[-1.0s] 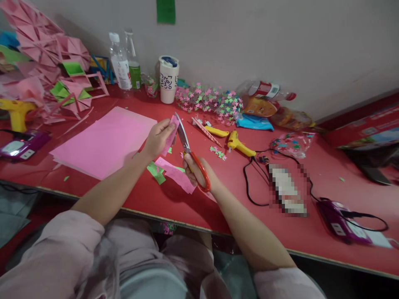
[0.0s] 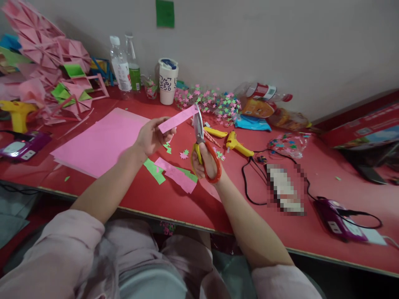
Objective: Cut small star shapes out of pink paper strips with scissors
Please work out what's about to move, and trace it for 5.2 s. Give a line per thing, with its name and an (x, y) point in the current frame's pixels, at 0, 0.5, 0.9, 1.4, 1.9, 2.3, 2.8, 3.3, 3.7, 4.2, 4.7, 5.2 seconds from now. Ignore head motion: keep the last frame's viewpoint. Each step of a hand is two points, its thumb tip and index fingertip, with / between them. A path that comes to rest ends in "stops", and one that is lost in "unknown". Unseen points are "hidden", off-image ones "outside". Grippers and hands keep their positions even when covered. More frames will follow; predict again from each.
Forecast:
red and yellow handled scissors: (202, 145) (190, 154) stops
pink paper strip: (178, 120) (156, 123) (151, 114) (148, 110) (148, 108) (157, 100) (157, 99) (157, 99) (157, 99) (152, 104) (153, 118) (155, 121)
left hand: (166, 116)/(172, 122) (171, 121)/(173, 130) (169, 119)/(170, 127) (168, 120)/(169, 129) (168, 119)/(169, 127) (168, 115)/(166, 122) (167, 117)/(166, 124) (166, 118)/(166, 124) (167, 118)/(166, 124) (166, 121)/(166, 124) (171, 123)/(172, 133) (173, 125)/(173, 135)
right hand: (198, 140)/(194, 157) (181, 153)/(189, 166) (179, 156)/(189, 166) (182, 155)/(186, 168) (181, 154)/(188, 166) (183, 153)/(189, 165) (183, 155)/(188, 167) (181, 154)/(189, 166) (181, 154)/(189, 165) (182, 155)/(188, 167) (182, 155)/(183, 168) (182, 153)/(183, 167)

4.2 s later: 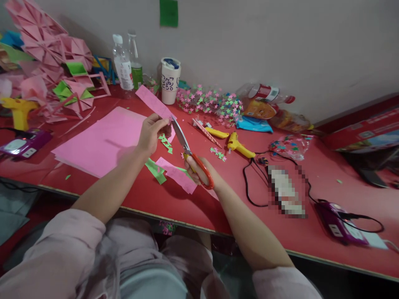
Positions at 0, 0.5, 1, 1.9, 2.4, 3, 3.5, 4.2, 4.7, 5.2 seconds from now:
pink paper strip: (155, 103) (155, 117) (157, 120) (154, 113) (168, 99) (177, 96) (180, 98) (181, 99) (180, 101) (171, 96)
left hand: (169, 120)/(168, 124) (173, 123)/(174, 133) (175, 125)/(175, 135) (171, 123)/(171, 134) (170, 119)/(170, 126) stops

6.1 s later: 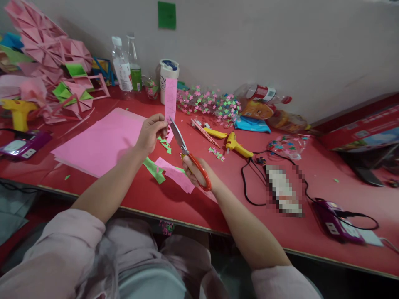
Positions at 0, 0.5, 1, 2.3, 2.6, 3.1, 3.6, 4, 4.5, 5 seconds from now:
pink paper strip: (170, 100) (168, 100) (167, 99) (186, 113) (187, 115) (188, 119) (188, 120) (189, 119) (186, 130) (186, 130)

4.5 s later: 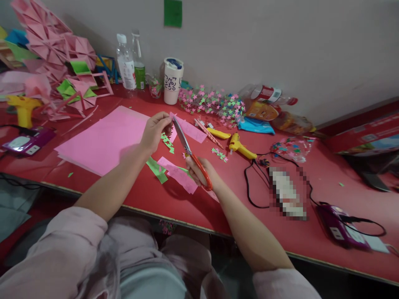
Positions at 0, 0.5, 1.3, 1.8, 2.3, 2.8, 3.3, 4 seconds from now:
pink paper strip: (190, 130) (190, 130) (187, 133) (190, 130) (193, 125) (194, 110) (192, 109) (192, 108)

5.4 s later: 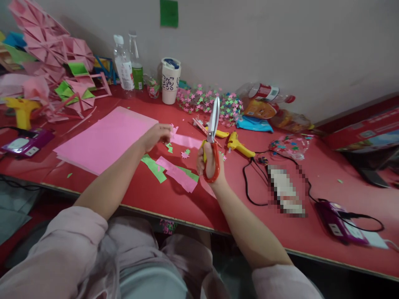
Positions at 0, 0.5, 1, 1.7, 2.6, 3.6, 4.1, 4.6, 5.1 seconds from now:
red and yellow handled scissors: (211, 143) (197, 147) (195, 148) (200, 145) (208, 143) (191, 153) stops
pink paper strip: (186, 141) (187, 165) (172, 169) stops
small pink paper star: hidden hidden (183, 157) (189, 155) (193, 150) (174, 119) stops
left hand: (172, 137)/(170, 138) (180, 161)/(177, 162) (180, 161)/(179, 164) (188, 161)/(185, 161) (193, 151)/(189, 153) (172, 119)/(169, 122) stops
right hand: (205, 142)/(200, 155) (185, 152)/(193, 160) (184, 155)/(190, 159) (190, 156)/(192, 156) (194, 151)/(199, 159) (181, 157)/(191, 165) stops

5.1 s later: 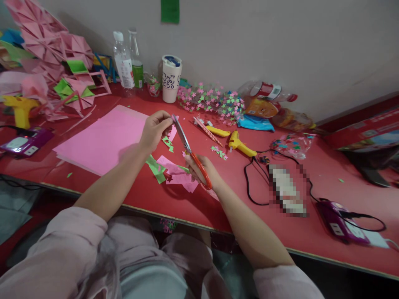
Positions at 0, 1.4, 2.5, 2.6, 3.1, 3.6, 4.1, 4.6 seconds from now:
red and yellow handled scissors: (190, 153) (189, 152) (189, 153) (191, 151) (204, 143) (203, 145) (204, 144) (206, 143)
pink paper strip: (173, 167) (173, 167) (173, 167) (173, 167) (173, 167) (173, 167) (184, 173) (187, 158)
left hand: (172, 120)/(169, 123) (172, 122)/(169, 125) (172, 122)/(170, 125) (171, 122)/(169, 125) (181, 153)/(180, 157) (188, 159)/(183, 156) (186, 176)/(186, 173) (189, 153)/(188, 150)
right hand: (181, 155)/(190, 166) (183, 155)/(188, 167) (181, 154)/(188, 166) (184, 151)/(189, 163) (195, 142)/(199, 155) (193, 142)/(198, 156) (194, 143)/(199, 155) (195, 145)/(203, 154)

